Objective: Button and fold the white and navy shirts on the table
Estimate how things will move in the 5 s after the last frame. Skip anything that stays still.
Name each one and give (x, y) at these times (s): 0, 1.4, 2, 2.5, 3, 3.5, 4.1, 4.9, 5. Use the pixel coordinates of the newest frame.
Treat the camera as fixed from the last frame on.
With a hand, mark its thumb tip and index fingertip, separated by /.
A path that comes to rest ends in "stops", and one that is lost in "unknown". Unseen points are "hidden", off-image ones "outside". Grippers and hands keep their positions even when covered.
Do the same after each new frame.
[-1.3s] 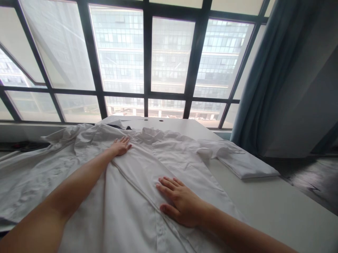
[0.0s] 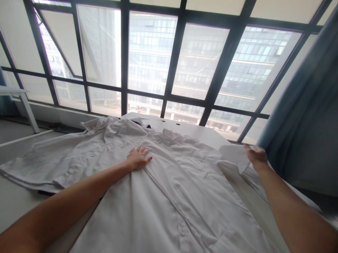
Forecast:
white collared shirt: (169, 186) (169, 199) (167, 194) (171, 184) (174, 170) (173, 185) (173, 185) (172, 187) (171, 189)
left hand: (151, 157)/(149, 151) (150, 168)/(146, 163) (151, 190)/(150, 186) (150, 185)/(156, 179) (150, 184)/(157, 181) (152, 181)/(154, 180) (151, 181)/(153, 180) (150, 180)/(151, 172) (149, 179)/(151, 173)
right hand: (242, 140)/(247, 139) (189, 187)/(181, 183) (199, 185)/(187, 179) (205, 183)/(200, 174) (205, 192)/(200, 180) (203, 182)/(199, 174) stops

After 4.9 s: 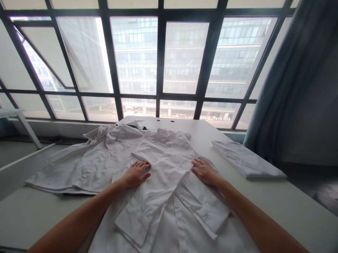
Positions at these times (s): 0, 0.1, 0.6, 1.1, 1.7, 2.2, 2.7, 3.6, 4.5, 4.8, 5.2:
white collared shirt: (168, 177) (168, 179) (168, 180) (170, 176) (165, 169) (164, 169) (164, 165) (168, 161) (163, 164) (165, 166) (166, 167)
left hand: (149, 174)/(150, 168) (148, 173)/(150, 169) (147, 179)/(150, 170) (170, 208)/(178, 193) (164, 191)/(174, 188) unknown
right hand: (192, 169)/(191, 162) (193, 169)/(191, 162) (193, 171)/(191, 164) (190, 160)/(190, 156) (187, 143)/(188, 145) (184, 141)/(185, 139) (186, 140)/(189, 139) (193, 127)/(193, 127) (179, 158)/(180, 153) (190, 163)/(190, 157) (199, 166)/(199, 163)

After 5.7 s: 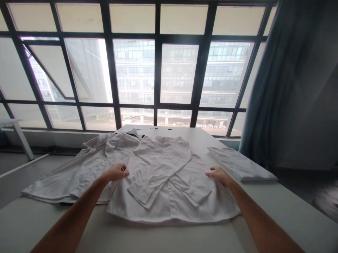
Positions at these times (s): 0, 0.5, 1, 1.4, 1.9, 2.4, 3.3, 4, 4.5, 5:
white collared shirt: (166, 176) (172, 175) (178, 177) (172, 177) (170, 177) (170, 181) (170, 190) (172, 199) (171, 193) (171, 193)
left hand: (129, 174)/(125, 174) (146, 172)/(140, 176) (174, 185)/(166, 191) (162, 189)/(164, 178) (163, 192)/(165, 179) (165, 210)/(169, 185) (158, 188)/(161, 178) (161, 197)/(164, 183) (164, 181)/(168, 170) (161, 157)/(159, 151)
right hand: (206, 173)/(209, 171) (207, 176)/(206, 175) (208, 174)/(206, 169) (185, 175)/(183, 167) (173, 187)/(172, 175) (172, 198)/(170, 179) (175, 185)/(174, 176) (176, 187)/(175, 179) (162, 207)/(158, 192) (163, 206)/(158, 188)

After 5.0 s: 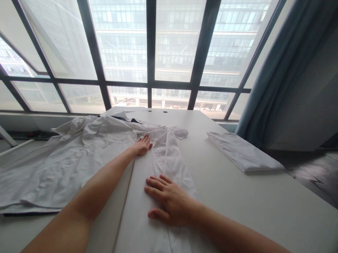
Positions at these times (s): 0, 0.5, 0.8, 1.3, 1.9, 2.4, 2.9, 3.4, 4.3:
white collared shirt: (158, 184) (158, 184) (158, 184) (158, 184) (158, 184) (164, 180) (165, 182) (167, 189) (167, 189)
left hand: (152, 144)/(150, 138) (181, 160)/(183, 151) (181, 154)/(179, 146) (179, 140)/(175, 134) (154, 186)/(152, 167) (157, 156)/(155, 146) (167, 199)/(171, 176) (178, 220)/(190, 203) outside/(211, 239)
right hand: (147, 217)/(143, 189) (147, 217)/(143, 190) (146, 223)/(144, 191) (147, 226)/(142, 186) (171, 189)/(171, 169) (171, 170)/(170, 159) (171, 172)/(168, 163) (178, 159)/(173, 155) (185, 160)/(180, 157)

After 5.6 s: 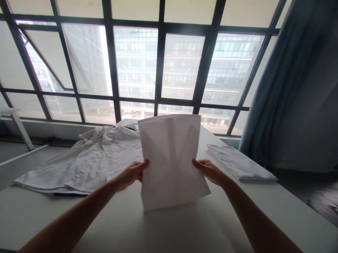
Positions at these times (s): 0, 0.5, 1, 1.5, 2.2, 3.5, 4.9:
white collared shirt: (171, 165) (169, 177) (169, 177) (170, 179) (168, 177) (166, 180) (173, 192)
right hand: (192, 163)/(191, 173) (187, 179)/(196, 180) (190, 179)/(198, 181) (202, 196)/(195, 183) (174, 172)/(171, 164) (172, 173)/(168, 169) (187, 171)/(188, 166)

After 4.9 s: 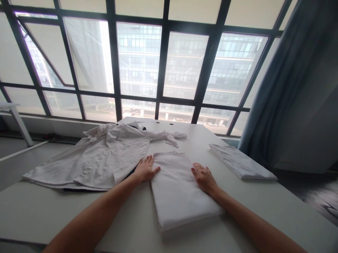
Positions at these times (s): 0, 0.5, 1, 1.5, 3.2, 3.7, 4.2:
white collared shirt: (178, 188) (178, 186) (183, 180) (185, 183) (241, 162) stops
left hand: (159, 167)/(154, 158) (169, 176)/(168, 167) (164, 172)/(160, 162) (164, 171)/(159, 163) (165, 171)/(164, 167) (164, 171)/(163, 167) (138, 162)/(135, 161)
right hand: (192, 169)/(192, 164) (189, 171)/(187, 168) (201, 159)/(199, 163) (199, 163)/(200, 169) (220, 159)/(224, 157) (224, 160)/(225, 163) (222, 158)/(223, 161)

